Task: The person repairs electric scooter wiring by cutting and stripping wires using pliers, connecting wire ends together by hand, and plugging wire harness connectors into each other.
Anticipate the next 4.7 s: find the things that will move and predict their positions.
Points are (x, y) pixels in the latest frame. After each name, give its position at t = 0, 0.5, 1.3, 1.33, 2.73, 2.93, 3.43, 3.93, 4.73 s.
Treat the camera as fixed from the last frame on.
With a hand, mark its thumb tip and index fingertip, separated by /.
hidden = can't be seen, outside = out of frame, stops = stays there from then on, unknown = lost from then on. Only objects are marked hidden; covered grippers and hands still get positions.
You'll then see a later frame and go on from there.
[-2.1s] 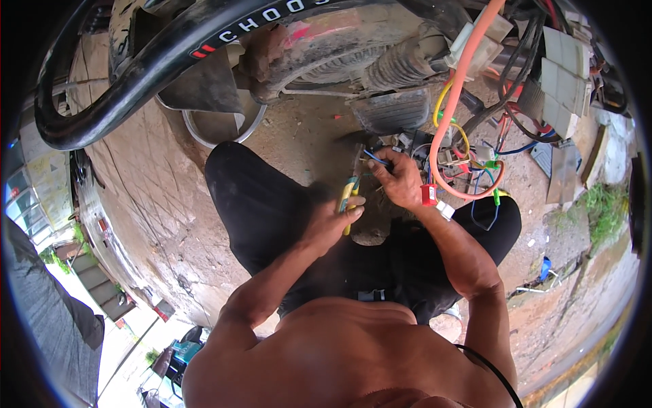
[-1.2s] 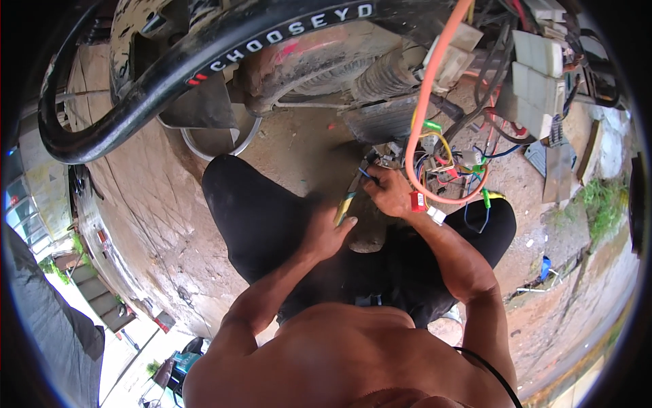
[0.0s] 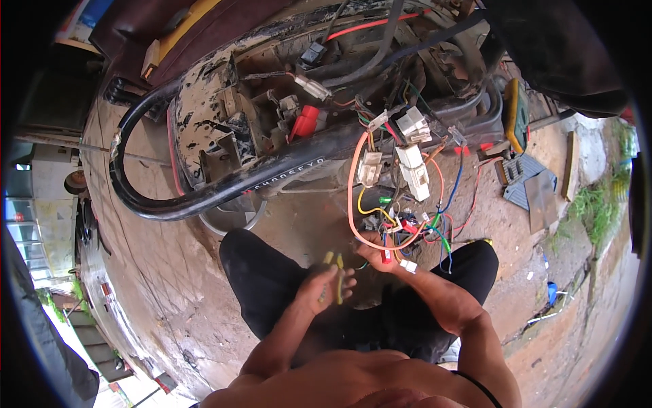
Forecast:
yellow-handled pliers: (334, 273) (328, 262) (335, 268) (335, 268) (342, 264) (343, 264) (345, 267) (318, 265) hidden
multicolored wire harness with white connectors: (399, 212) (395, 212) (395, 208) (396, 209) (426, 224) (426, 225) (429, 225) (424, 229) (380, 212)
left hand: (332, 267)/(342, 267) (339, 267)/(339, 258) (341, 273)/(341, 270) (342, 275)/(343, 272) (348, 282)/(345, 270) (345, 282)/(342, 276) (349, 285)/(348, 287) (321, 261)/(329, 261) (335, 257)/(339, 249)
right hand: (358, 249)/(357, 248) (348, 265)/(343, 264) (353, 246)/(353, 247) (353, 248)/(353, 249) (355, 246)/(357, 250) (357, 248)/(359, 250) (362, 251)/(361, 257) (362, 259)/(362, 263) (368, 294)/(364, 293)

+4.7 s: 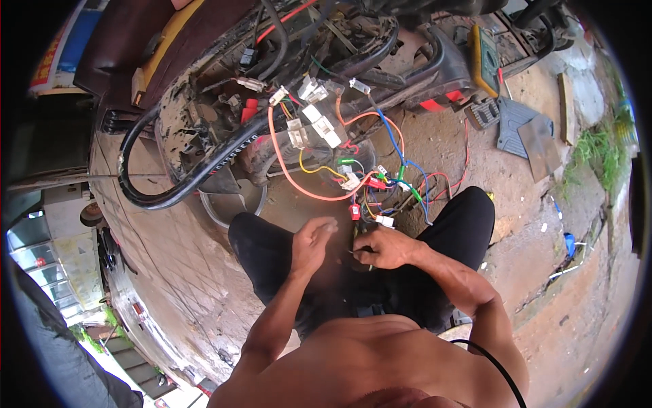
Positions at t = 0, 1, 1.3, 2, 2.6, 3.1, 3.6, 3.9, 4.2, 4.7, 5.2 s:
multicolored wire harness with white connectors: (362, 178) (354, 174) (354, 165) (351, 165) (356, 169) (354, 163) (356, 160) (356, 159) (355, 161) stops
left hand: (327, 228)/(331, 220) (299, 104)/(300, 75) (292, 90)/(300, 71) (273, 55)/(289, 44) (295, 60)/(312, 40) (346, 67)/(351, 55) (343, 70)/(347, 58) (343, 68)/(347, 63) (344, 62)/(348, 56) (341, 61)/(354, 45) (336, 63)/(348, 51)
right hand: (362, 258)/(360, 259) (411, 153)/(423, 147) (378, 116)/(383, 100) (390, 77)/(387, 68) (381, 89)/(376, 76) (377, 79)/(382, 77) (380, 53)/(390, 62) (376, 70)/(381, 81) (372, 69)/(372, 87) (370, 70)/(362, 94) (376, 68)/(365, 82)

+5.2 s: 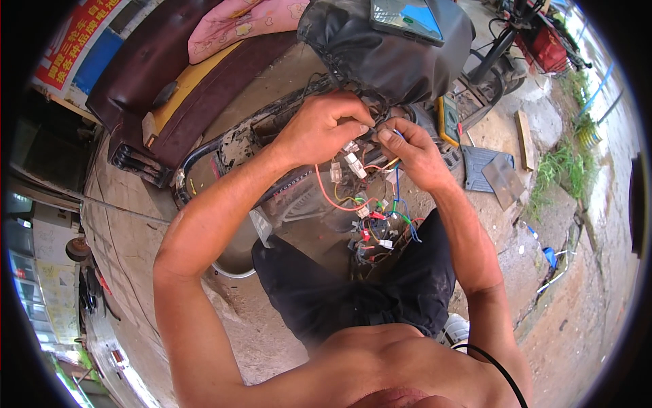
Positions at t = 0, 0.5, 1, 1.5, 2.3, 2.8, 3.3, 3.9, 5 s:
left hand: (362, 129)/(368, 122) (364, 129)/(367, 124) (363, 139)/(370, 131) (361, 133)/(369, 126) (347, 116)/(347, 110) (357, 121)/(362, 113) (362, 129)/(366, 122) (353, 104)/(356, 99) (354, 137)/(361, 130)
right hand: (382, 132)/(374, 141) (378, 140)/(380, 134) (378, 138)/(375, 145) (378, 135)/(376, 140) (363, 127)/(361, 130) (371, 124)/(369, 127) (382, 141)/(381, 140) (473, 162)/(470, 164) (362, 155)/(365, 149)

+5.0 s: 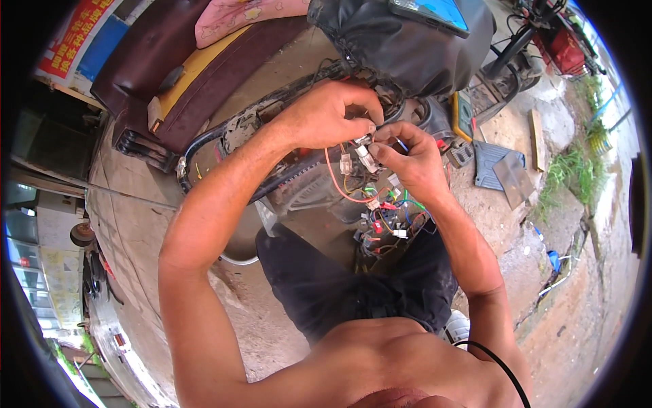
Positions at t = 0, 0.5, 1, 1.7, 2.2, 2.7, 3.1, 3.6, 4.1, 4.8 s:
left hand: (366, 128)/(373, 121) (365, 139)/(374, 133) (368, 126)/(369, 118) (370, 118)/(372, 113) (370, 133)/(381, 119) (356, 120)/(364, 114) (358, 92)/(362, 91) (324, 143)/(319, 136) (366, 118)/(366, 126) (375, 126)/(379, 116)
right hand: (373, 148)/(377, 141) (382, 146)/(378, 143) (381, 140)/(372, 138) (383, 133)/(374, 126) (384, 136)/(376, 131) (398, 161)/(395, 158) (436, 191)/(436, 192) (441, 173)/(451, 155) (356, 148)/(376, 131) (396, 133)/(388, 131)

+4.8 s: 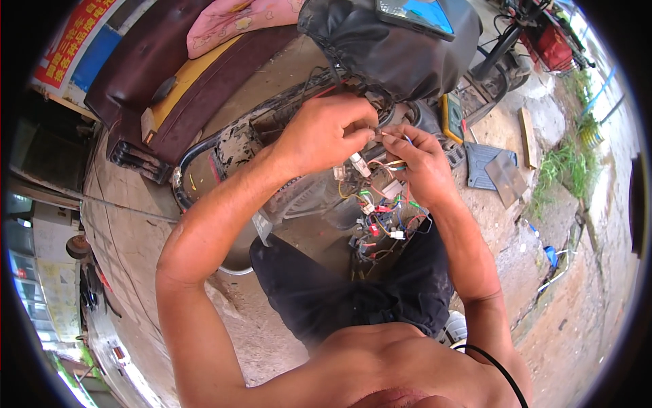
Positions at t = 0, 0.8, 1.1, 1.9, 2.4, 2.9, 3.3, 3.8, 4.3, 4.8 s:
left hand: (367, 131)/(370, 121) (356, 130)/(358, 126) (360, 135)/(364, 130) (355, 138)/(357, 137) (355, 130)/(361, 123) (360, 145)/(366, 135) (361, 139)/(368, 132) (348, 135)/(352, 133) (362, 141)/(367, 131) (361, 136)/(362, 131)
right hand: (388, 138)/(379, 136) (374, 150)/(363, 142) (378, 150)/(367, 143) (374, 155)/(373, 146) (381, 159)/(381, 148) (381, 156)/(381, 155) (381, 150)/(383, 155) (369, 142)/(378, 146) (378, 150)/(383, 146) (375, 145)/(379, 149)

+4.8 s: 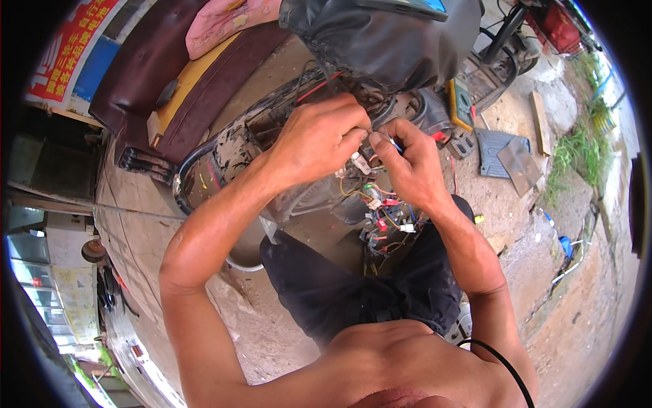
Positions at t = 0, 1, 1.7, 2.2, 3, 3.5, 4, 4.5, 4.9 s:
left hand: (359, 131)/(360, 125) (314, 99)/(323, 100) (328, 121)/(336, 114) (325, 81)/(325, 87) (352, 110)/(348, 101) (346, 109)/(347, 100) (320, 107)/(329, 95) (326, 114)/(330, 106) (326, 119)/(329, 112)
right hand: (375, 140)/(381, 143) (442, 190)/(443, 190) (562, 183)/(544, 178) (422, 185)/(421, 181) (378, 162)/(385, 152) (417, 175)/(416, 173) (394, 198)/(393, 190) (437, 169)/(427, 171) (463, 162)/(451, 165)

